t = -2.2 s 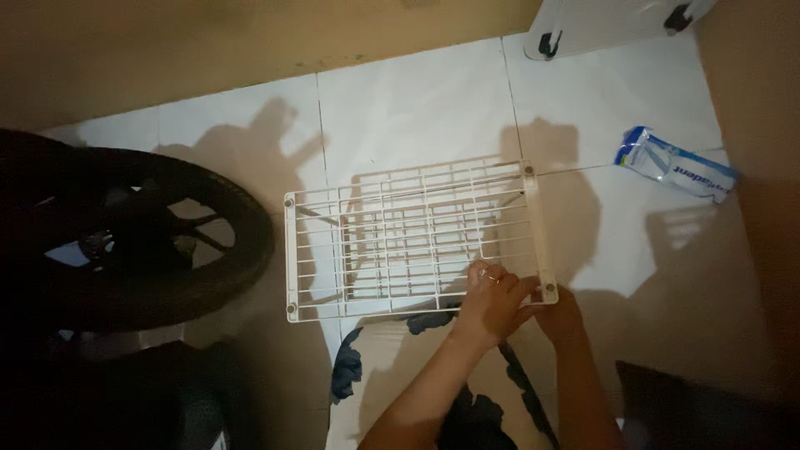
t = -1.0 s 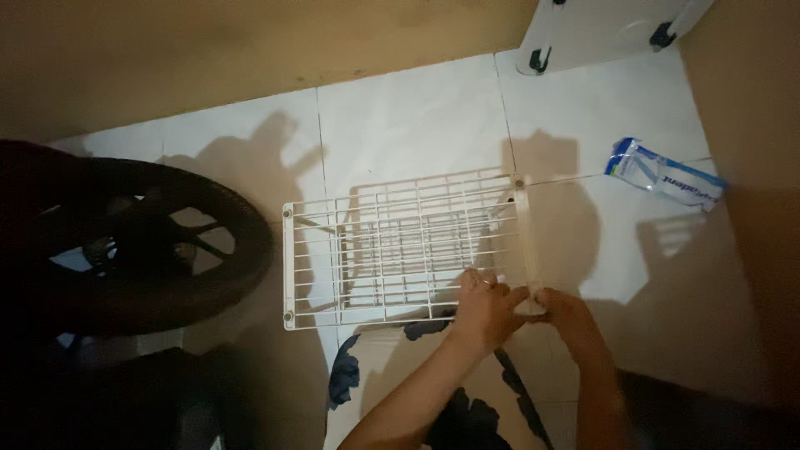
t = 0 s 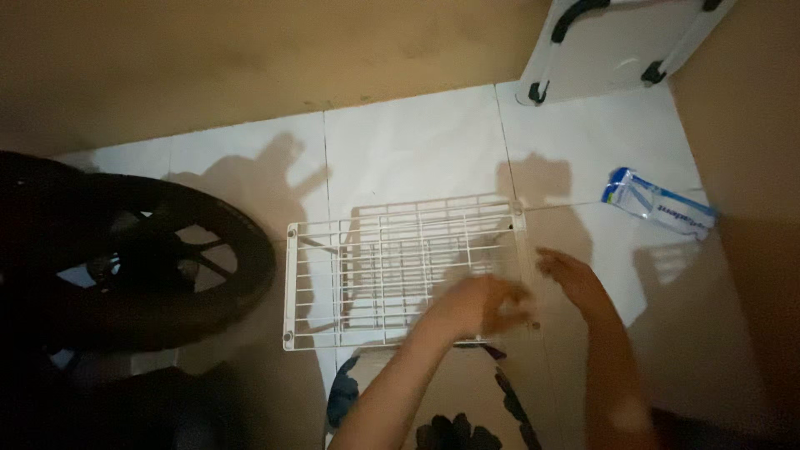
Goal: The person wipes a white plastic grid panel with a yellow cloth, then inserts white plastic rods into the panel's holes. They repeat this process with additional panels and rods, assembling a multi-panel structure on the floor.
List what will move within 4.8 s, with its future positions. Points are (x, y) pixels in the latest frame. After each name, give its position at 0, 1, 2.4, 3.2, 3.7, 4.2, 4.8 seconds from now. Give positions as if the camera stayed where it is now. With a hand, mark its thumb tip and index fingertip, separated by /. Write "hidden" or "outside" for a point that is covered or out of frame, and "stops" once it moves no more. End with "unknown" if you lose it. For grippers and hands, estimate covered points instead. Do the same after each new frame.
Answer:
white plastic grid panel: (410, 278) (400, 292) (386, 302) (383, 292) (383, 279) (379, 271) (432, 267)
left hand: (527, 317)/(523, 299) (510, 213)/(512, 212) (511, 228)/(496, 220) (502, 222)/(489, 208) (513, 310)/(518, 282) (505, 301)/(514, 274) (402, 281)/(388, 251)
right hand: (547, 260)/(540, 253) (509, 238)/(507, 230) (503, 245)/(501, 235) (501, 258)/(502, 249) (510, 330)/(499, 327) (506, 334)/(501, 322) (430, 280)/(448, 246)

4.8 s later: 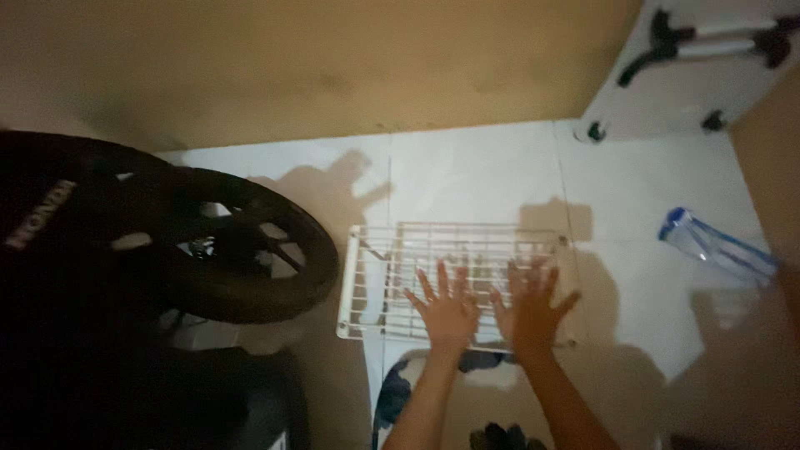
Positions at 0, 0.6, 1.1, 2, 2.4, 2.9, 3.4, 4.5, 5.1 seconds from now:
white plastic rod: hidden hidden hidden outside outside outside outside (628, 388) (623, 381)
bunch of white plastic rods: hidden hidden hidden outside outside outside outside (507, 361) (521, 366)
left hand: (468, 289)/(459, 260) (408, 267)/(388, 241) (436, 270)/(413, 241) unknown
right hand: (493, 292)/(512, 261) (416, 260)/(421, 230) (435, 278)/(447, 243) outside outside outside unknown

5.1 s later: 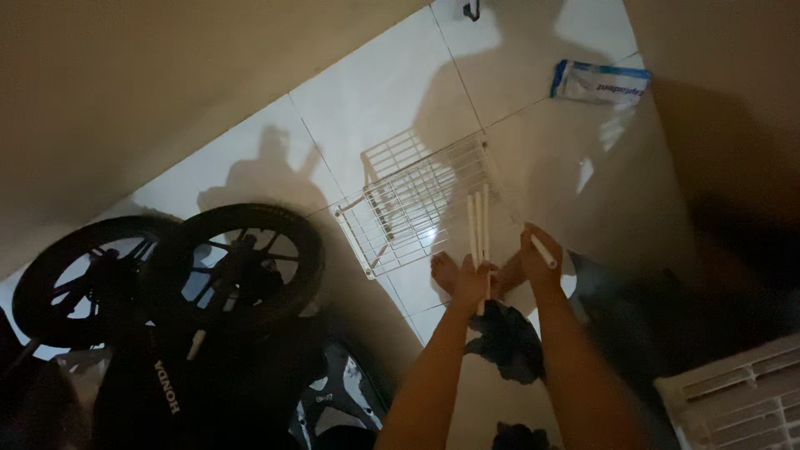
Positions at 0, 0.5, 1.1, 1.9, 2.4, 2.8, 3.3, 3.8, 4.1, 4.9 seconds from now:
white plastic rod: (535, 243) (525, 240) (496, 266) stops
bunch of white plastic rods: (480, 241) (483, 233) (460, 193) (445, 223) (452, 220) (450, 218) (439, 222) (373, 297) (394, 306) (395, 292)
white plastic rod: hidden hidden (524, 204) (491, 206) (485, 204) (460, 196) (469, 188) (478, 180) stops
white plastic rod: hidden hidden hidden hidden hidden hidden (411, 227) (387, 298) (382, 301) (386, 294)
left hand: (486, 263)/(482, 263) (484, 265)/(486, 262) (466, 238)/(470, 226) (441, 235)/(445, 230) (446, 234)/(449, 227) (444, 234)/(447, 223) (428, 276)/(426, 257) (366, 322)/(370, 315) (375, 329)/(384, 324) (375, 321)/(382, 315)
right hand: (525, 232)/(526, 228) (511, 236)/(510, 227) (526, 198)/(519, 206) (485, 193)/(484, 193) (476, 191)/(478, 194) (457, 188)/(463, 185) (410, 241)/(415, 245) (381, 287)/(387, 288) (383, 297)/(390, 297) (381, 289)/(393, 289)

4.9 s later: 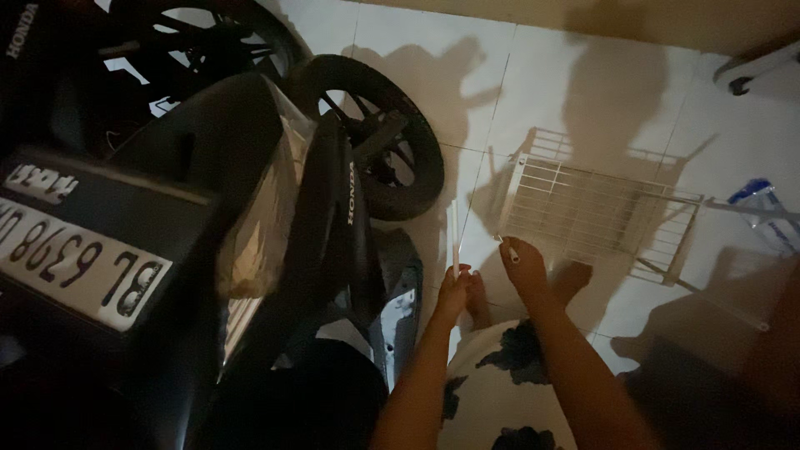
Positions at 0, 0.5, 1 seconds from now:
bunch of white plastic rods: (455, 256) (493, 217) (575, 199)
left hand: (466, 268)/(471, 267) (490, 240)/(493, 241) (530, 238)/(512, 221)
right hand: (505, 243)/(507, 252) (529, 246)/(536, 212) (585, 184)/(573, 196)

